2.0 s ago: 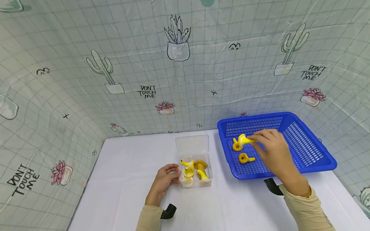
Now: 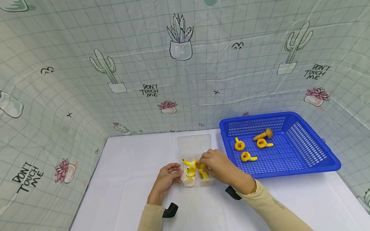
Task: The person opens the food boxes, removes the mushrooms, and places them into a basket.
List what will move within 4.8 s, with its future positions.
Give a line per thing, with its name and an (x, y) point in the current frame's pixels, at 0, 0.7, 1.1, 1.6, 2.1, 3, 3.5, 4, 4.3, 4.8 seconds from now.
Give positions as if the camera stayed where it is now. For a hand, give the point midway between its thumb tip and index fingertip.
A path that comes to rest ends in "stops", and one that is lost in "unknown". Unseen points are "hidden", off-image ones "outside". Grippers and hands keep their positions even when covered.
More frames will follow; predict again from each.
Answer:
small yellow toy mushroom: (204, 174) (204, 174) (204, 174) (201, 172) (199, 173) (198, 173) (197, 164) (204, 158) (209, 156) (231, 150)
right hand: (202, 167) (200, 171) (200, 171) (200, 172) (198, 174) (199, 174) (196, 163) (203, 155) (208, 153) (231, 145)

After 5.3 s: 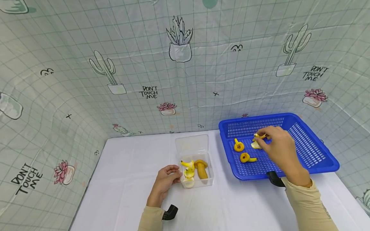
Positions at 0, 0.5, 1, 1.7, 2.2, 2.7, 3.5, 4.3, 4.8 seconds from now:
small yellow toy mushroom: (256, 141) (255, 150) stops
small yellow toy mushroom: (188, 165) (188, 165) (188, 165) (188, 165) (186, 164) (186, 164) (186, 163) (202, 156) (223, 148)
right hand: (256, 137) (254, 140) (220, 154) (195, 166) (193, 165) (194, 165) (193, 165) (208, 159) (229, 151)

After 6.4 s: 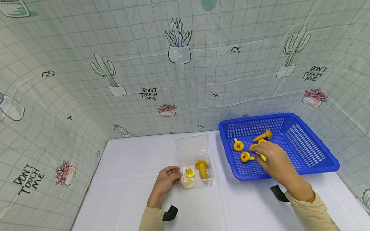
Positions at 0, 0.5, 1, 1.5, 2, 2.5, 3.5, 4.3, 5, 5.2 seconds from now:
small yellow toy mushroom: (262, 157) (267, 163) stops
small yellow toy mushroom: (190, 173) (190, 173) (190, 173) (190, 173) (189, 173) (190, 173) (210, 156) (236, 148) (255, 146) (256, 165)
right hand: (251, 155) (219, 165) (202, 167) (191, 171) (190, 171) (192, 170) (215, 154) (241, 148) (259, 144) (258, 143)

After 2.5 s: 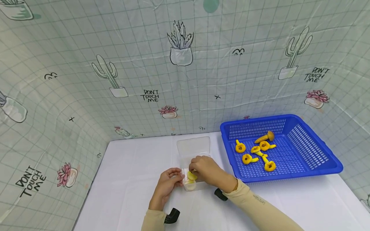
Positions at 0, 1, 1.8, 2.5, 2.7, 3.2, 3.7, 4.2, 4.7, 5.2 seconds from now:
small yellow toy mushroom: (192, 175) (212, 158) (238, 150) (257, 148) (259, 167) stops
right hand: (194, 171) (217, 156) (243, 149) (261, 145) (261, 145) (236, 154) (208, 167) (195, 174) (192, 179) (190, 182)

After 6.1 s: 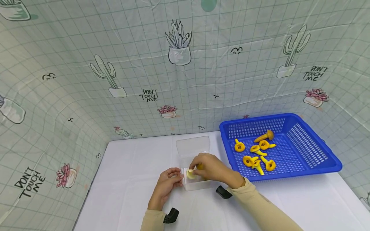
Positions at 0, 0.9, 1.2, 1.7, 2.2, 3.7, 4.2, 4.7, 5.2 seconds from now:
small yellow toy mushroom: (192, 173) (215, 160) (229, 156) (249, 147) (254, 141) (245, 150) stops
large ochre toy mushroom: (201, 167) (201, 167) (201, 167) (201, 167) (201, 167) (201, 167) (201, 167) (203, 173) (204, 175)
right hand: (193, 171) (218, 160) (232, 156) (252, 149) (256, 142) (211, 164) (204, 166) (202, 167) (202, 171)

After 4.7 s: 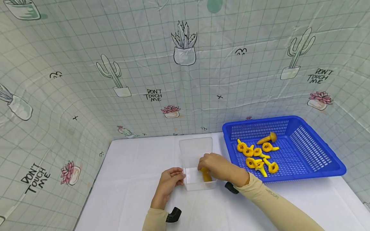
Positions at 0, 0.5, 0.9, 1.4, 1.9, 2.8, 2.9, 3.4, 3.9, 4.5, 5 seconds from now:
large ochre toy mushroom: (206, 173) (206, 175) (206, 176) (205, 176) (193, 168) (206, 159) (208, 157) (219, 152) (234, 147) (250, 145) (257, 147)
right hand: (205, 168) (204, 171) (204, 172) (205, 173) (194, 171) (206, 161) (209, 159) (220, 154) (232, 149) (251, 147) (258, 147)

